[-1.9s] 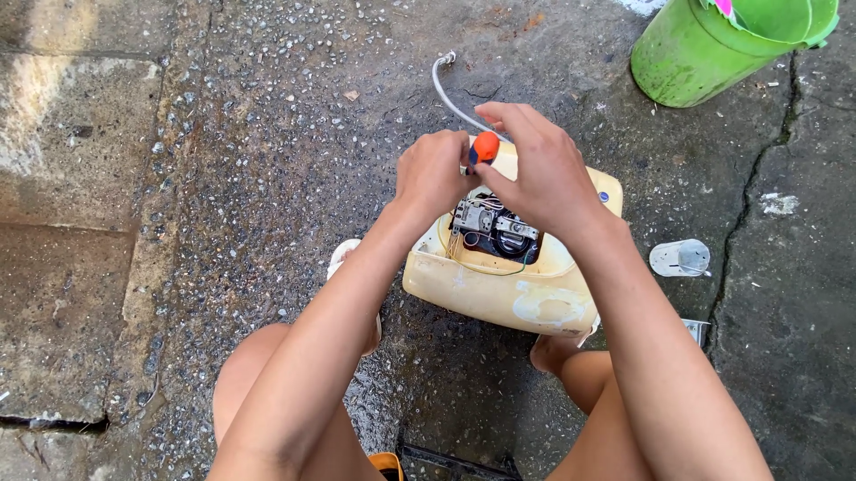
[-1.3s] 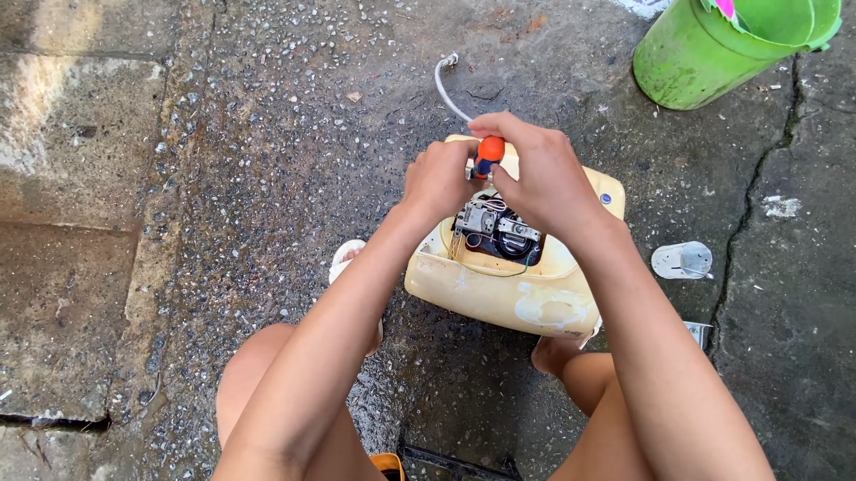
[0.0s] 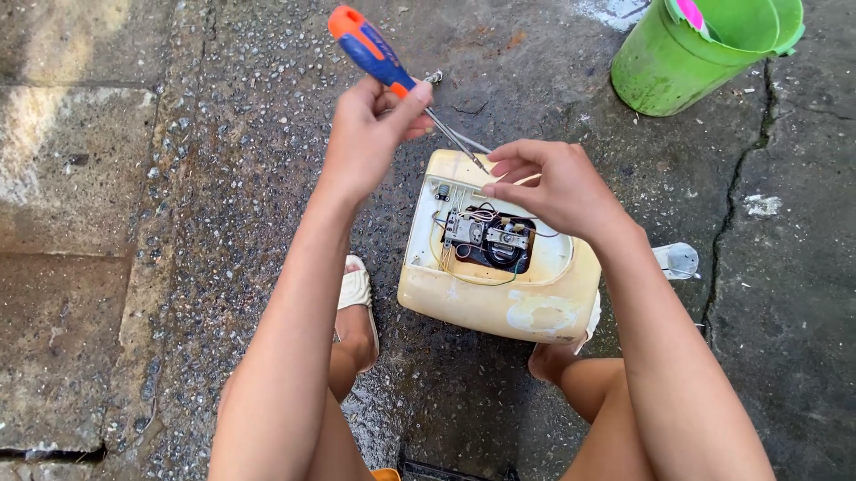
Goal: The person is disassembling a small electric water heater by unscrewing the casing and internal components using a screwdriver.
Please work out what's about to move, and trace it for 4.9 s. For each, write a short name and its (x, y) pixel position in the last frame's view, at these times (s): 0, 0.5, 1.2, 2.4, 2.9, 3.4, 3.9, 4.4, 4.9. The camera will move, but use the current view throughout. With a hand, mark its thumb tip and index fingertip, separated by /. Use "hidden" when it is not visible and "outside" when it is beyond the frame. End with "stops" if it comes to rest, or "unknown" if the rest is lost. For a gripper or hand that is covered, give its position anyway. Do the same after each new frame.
orange and blue screwdriver: (399, 83) (396, 65) (472, 126) (426, 159) (430, 156) (395, 159) (465, 178) stops
left hand: (429, 91)/(425, 92) (426, 62)/(425, 64) (495, 126)/(485, 133) (437, 178)/(426, 170) (442, 173)/(437, 172) (420, 181)/(416, 170) (453, 201)/(465, 180) (456, 204)/(469, 174) (445, 204)/(454, 204)
right hand: (483, 193)/(487, 167) (528, 169)/(527, 166) (728, 351)/(720, 352) outside unknown

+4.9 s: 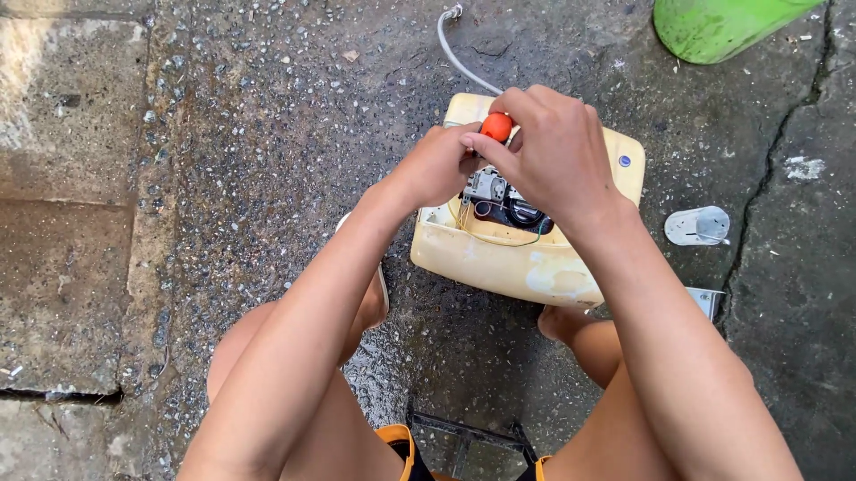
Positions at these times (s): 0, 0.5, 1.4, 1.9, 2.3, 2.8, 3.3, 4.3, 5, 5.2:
orange and blue screwdriver: (492, 132) (477, 144) (495, 138) (494, 135) (494, 129) (491, 137) (495, 135) (493, 133) (497, 123) (487, 111)
left hand: (470, 157)/(480, 157) (490, 165)/(477, 138) (499, 168)/(486, 138) (497, 170)/(501, 132) (490, 163)/(482, 136) (489, 165)/(484, 143) (489, 168)/(473, 144) (490, 168)/(476, 144) (491, 153)/(482, 136) (493, 143)/(480, 119)
right hand: (468, 138)/(501, 121) (495, 146)/(460, 126) (494, 151)/(492, 122) (489, 140)/(470, 120) (494, 137)/(478, 113) (492, 147)/(473, 113) (487, 150)/(482, 108) (487, 144)/(487, 116) (493, 138)/(488, 94) (519, 105)/(521, 78)

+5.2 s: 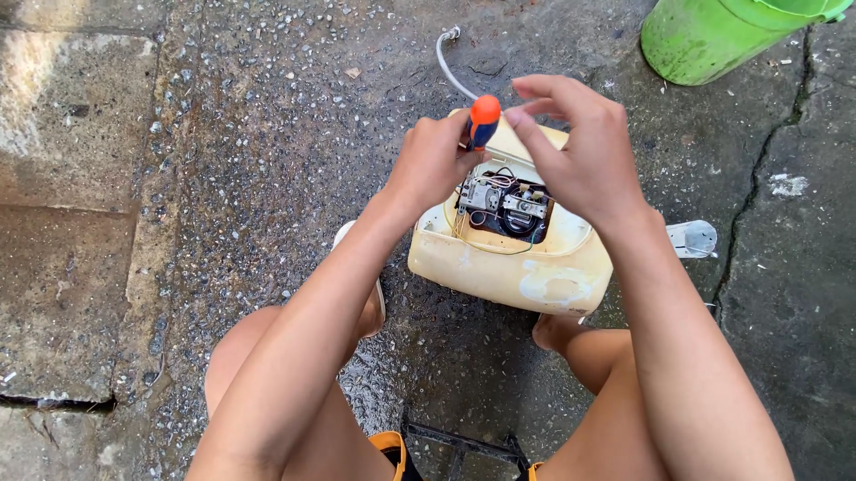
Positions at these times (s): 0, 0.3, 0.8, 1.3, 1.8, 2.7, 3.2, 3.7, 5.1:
orange and blue screwdriver: (481, 126) (436, 88) (436, 75) (464, 135) (464, 139) (481, 145) (484, 152) (479, 161) (489, 156)
small metal screw: hidden hidden hidden (540, 126) (585, 112) hidden hidden hidden hidden
left hand: (487, 155)/(475, 133) (455, 110)/(437, 107) (457, 95)/(436, 97) (471, 160)/(463, 146) (476, 167)/(464, 150) (479, 177)/(472, 158) (481, 182)/(470, 164) (478, 188)/(484, 153) (482, 183)/(480, 160)
right hand: (509, 118)/(511, 94) (489, 181)/(478, 174) (481, 190)/(470, 190) (543, 135)/(548, 127) (592, 104)/(579, 100) (472, 147)/(504, 142) (484, 152)/(508, 151) (494, 164)/(487, 149) (486, 164)/(499, 131)

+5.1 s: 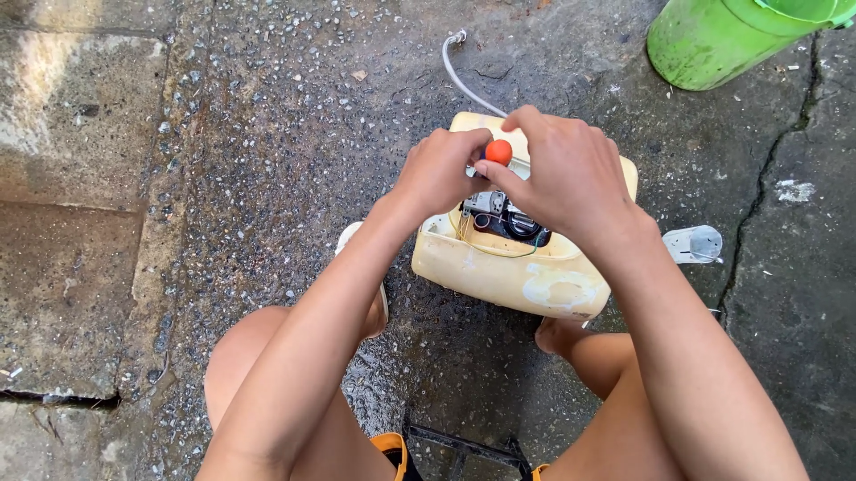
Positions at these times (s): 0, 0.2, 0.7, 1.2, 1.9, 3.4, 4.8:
right hand: (491, 164)/(505, 132) (496, 158)/(508, 144) (492, 161)/(508, 146) (494, 166)/(505, 149) (487, 168)/(512, 148) (497, 164)/(505, 147) (492, 169)/(509, 140)

